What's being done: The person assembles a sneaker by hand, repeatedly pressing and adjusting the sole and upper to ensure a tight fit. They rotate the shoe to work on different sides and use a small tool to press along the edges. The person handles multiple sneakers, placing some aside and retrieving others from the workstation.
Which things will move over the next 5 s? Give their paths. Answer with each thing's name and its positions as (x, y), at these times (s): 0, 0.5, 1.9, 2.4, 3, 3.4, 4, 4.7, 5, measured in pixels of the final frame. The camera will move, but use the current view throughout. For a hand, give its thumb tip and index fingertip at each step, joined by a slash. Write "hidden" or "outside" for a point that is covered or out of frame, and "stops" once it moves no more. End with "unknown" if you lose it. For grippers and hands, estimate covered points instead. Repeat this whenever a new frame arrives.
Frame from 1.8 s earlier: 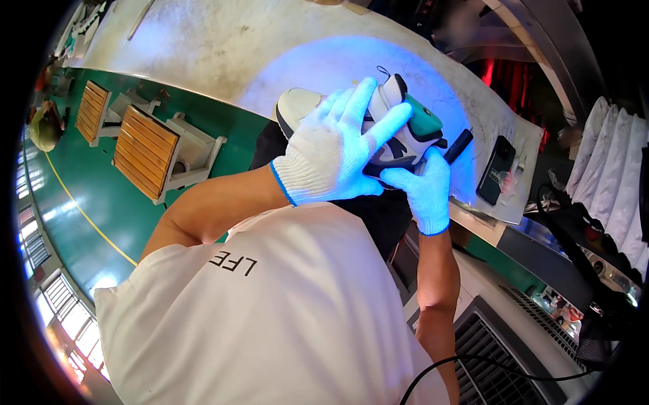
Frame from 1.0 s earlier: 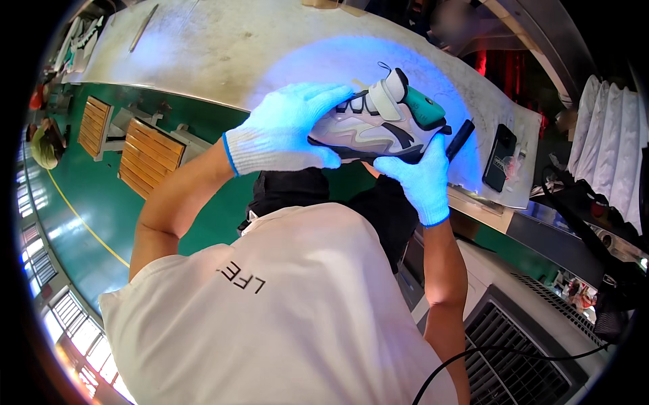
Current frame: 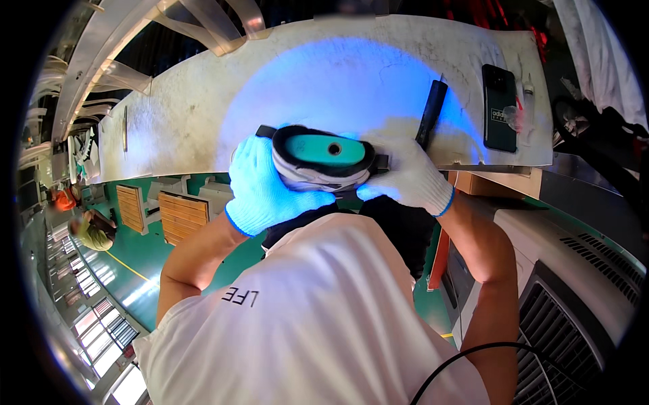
white and grey sneaker on green last: (320, 162) (308, 185) (327, 96) (314, 97) (283, 138) (186, 76) hidden hidden hidden
black-handled knife tool: (431, 114) (431, 114) (407, 100) (378, 135) (439, 102) stops
left hand: (330, 195)/(300, 135) (320, 202)/(297, 176) (319, 139)/(299, 61) (305, 128)/(301, 60) (316, 157)/(292, 72) (237, 113)/(214, 95) (274, 120)/(262, 110) (273, 126)/(261, 116) (271, 124)/(260, 115)
right hand: (362, 191)/(344, 147) (367, 197)/(368, 159) (397, 116)/(414, 97) (379, 149)/(383, 151) (386, 117)/(403, 74) (446, 57)/(437, 18) unknown

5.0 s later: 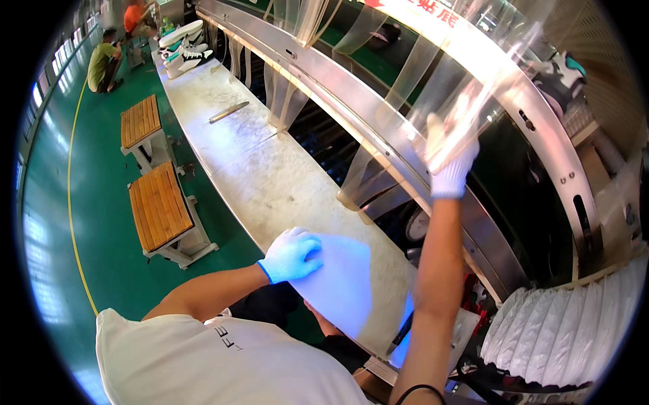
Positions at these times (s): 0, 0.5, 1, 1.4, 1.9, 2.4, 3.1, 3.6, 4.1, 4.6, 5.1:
white sneaker upper on green last: hidden hidden hidden hidden hidden hidden hidden (441, 266) (361, 285) (371, 292) (371, 292)
left hand: (317, 262)/(316, 250) (379, 261)/(383, 226) (427, 225)/(420, 181) (370, 157)/(368, 145) (414, 212)/(415, 200) (476, 276)/(473, 268) (474, 267)/(473, 263) (424, 247)/(434, 251) (351, 237)/(349, 232) (545, 268)/(547, 258) (525, 263)/(528, 259)
right hand: (432, 119)/(461, 100) (371, 305)/(374, 303) (377, 305)/(381, 305) (374, 307)/(379, 306) (372, 305)/(379, 304) (363, 316)/(369, 312) (369, 314)/(377, 310) (384, 312)/(392, 310) (338, 310)/(369, 290) (364, 302)/(384, 296) (369, 295)/(382, 292)

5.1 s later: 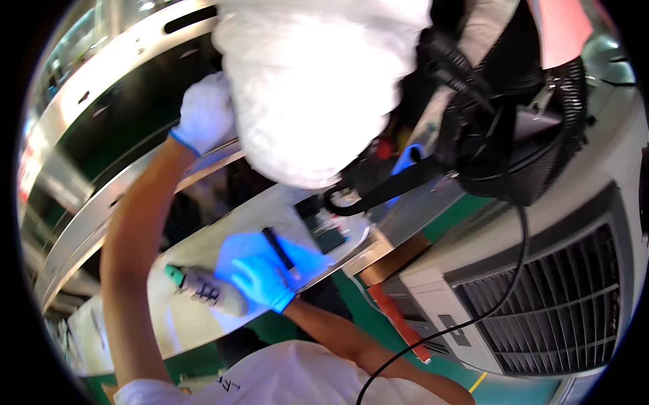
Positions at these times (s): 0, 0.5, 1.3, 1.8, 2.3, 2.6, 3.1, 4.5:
white sneaker upper on green last: (206, 291) (206, 291) (210, 308) (215, 310) (204, 317) (209, 322) (212, 335) (211, 329)
black sole with pink tread: hidden (231, 265) (244, 293) (253, 288) (256, 342) (253, 346) (245, 356) (246, 360)
left hand: (239, 96)/(241, 89) (247, 313)/(227, 298) (238, 327)/(203, 310) (236, 346)/(229, 336) (225, 328)/(203, 306) (239, 339)/(229, 336) (250, 363)/(235, 362) (232, 358)/(229, 343)
right hand: (234, 278)/(235, 264) (249, 260)/(248, 238) (269, 318)/(269, 288) (281, 329)/(269, 310) (263, 346)/(258, 323) (255, 338)/(248, 322) (254, 357)/(249, 348) (235, 365)/(231, 321)

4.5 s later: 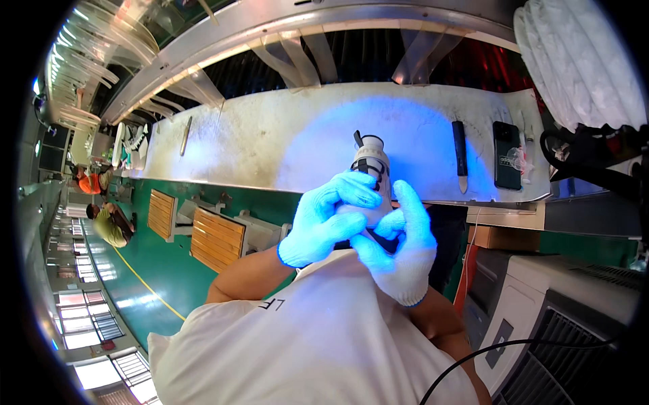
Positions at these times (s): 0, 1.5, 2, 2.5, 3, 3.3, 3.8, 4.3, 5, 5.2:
white sneaker upper on green last: (371, 180) (352, 176) (352, 170) (343, 164) (341, 161) (332, 156) (344, 154) (349, 160) (338, 152) (340, 151)
black sole with pink tread: (373, 238) (345, 216) (343, 210) (336, 199) (335, 192) (330, 186) (331, 183) (336, 185) (340, 182) (339, 175)
left hand: (360, 227)/(367, 207) (333, 223)/(332, 187) (327, 218)/(326, 185) (322, 200)/(314, 170) (314, 198)/(311, 171) (315, 180)/(317, 147) (339, 192)/(332, 155) (315, 199)/(334, 158) (330, 182)/(325, 141) (347, 183)/(321, 149)
right hand: (354, 236)/(396, 186) (325, 221)/(362, 186) (326, 216)/(354, 178) (321, 212)/(351, 166) (324, 206)/(352, 162) (321, 200)/(343, 155) (329, 198)/(358, 156) (338, 201)/(369, 160) (327, 194)/(352, 151) (324, 191)/(349, 149)

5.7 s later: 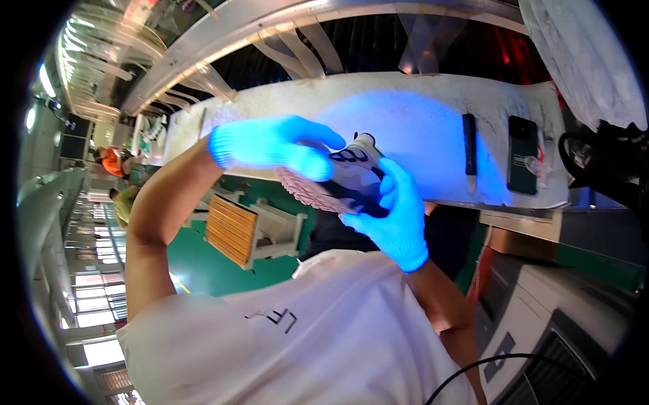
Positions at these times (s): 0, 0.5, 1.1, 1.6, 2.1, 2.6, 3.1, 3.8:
white sneaker upper on green last: (355, 165) (409, 163) (345, 200) (331, 193) (372, 195) (389, 208) (384, 203) (372, 205)
black sole with pink tread: (330, 196) (425, 195) (335, 240) (321, 236) (370, 269) (384, 278) (374, 270) (361, 238)
left hand: (322, 180)/(336, 150) (393, 241)/(381, 215) (350, 259)/(339, 228) (318, 258)/(313, 248) (372, 262)/(365, 247) (393, 288)/(386, 267) (387, 283)/(376, 258) (368, 251)/(358, 216)
right hand: (346, 216)/(381, 161) (401, 224)/(425, 188) (314, 243)/(328, 208) (300, 258)/(327, 206) (356, 279)/(376, 235) (385, 284)/(407, 251) (388, 289)/(393, 245) (343, 261)/(368, 208)

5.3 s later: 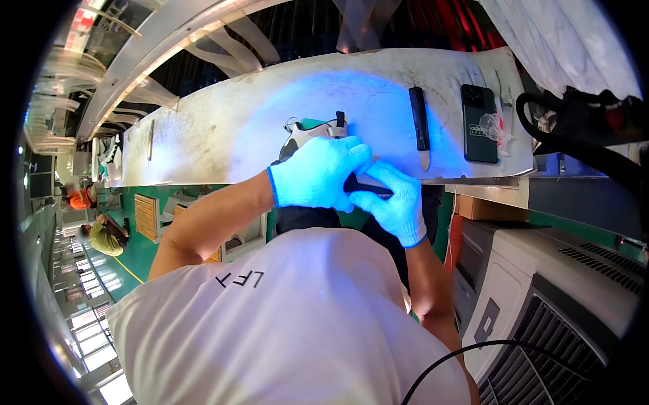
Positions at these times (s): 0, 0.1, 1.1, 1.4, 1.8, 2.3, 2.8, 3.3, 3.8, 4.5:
white sneaker upper on green last: (322, 137) (319, 135) (326, 142) (328, 137) (333, 136) (332, 132) (335, 134) (325, 122) (323, 132) (340, 156)
black sole with pink tread: (363, 185) (362, 184) (345, 182) (348, 185) (356, 179) (363, 169) (363, 181) (338, 151) (352, 131) (372, 154)
left hand: (352, 201)/(365, 166) (347, 200)/(361, 166) (337, 191)/(325, 170) (338, 192)/(327, 171) (345, 188)/(339, 168) (345, 188)/(341, 164) (349, 190)/(353, 149) (304, 150)/(303, 112) (320, 172)/(316, 112) (335, 188)/(325, 132)
right hand: (351, 198)/(360, 165) (351, 196)/(358, 164) (339, 197)/(353, 149) (333, 200)/(356, 153) (350, 192)/(352, 159) (355, 183)/(368, 144) (353, 159)/(362, 140) (370, 108)/(374, 110) (371, 109)/(362, 83) (376, 216)/(386, 93)

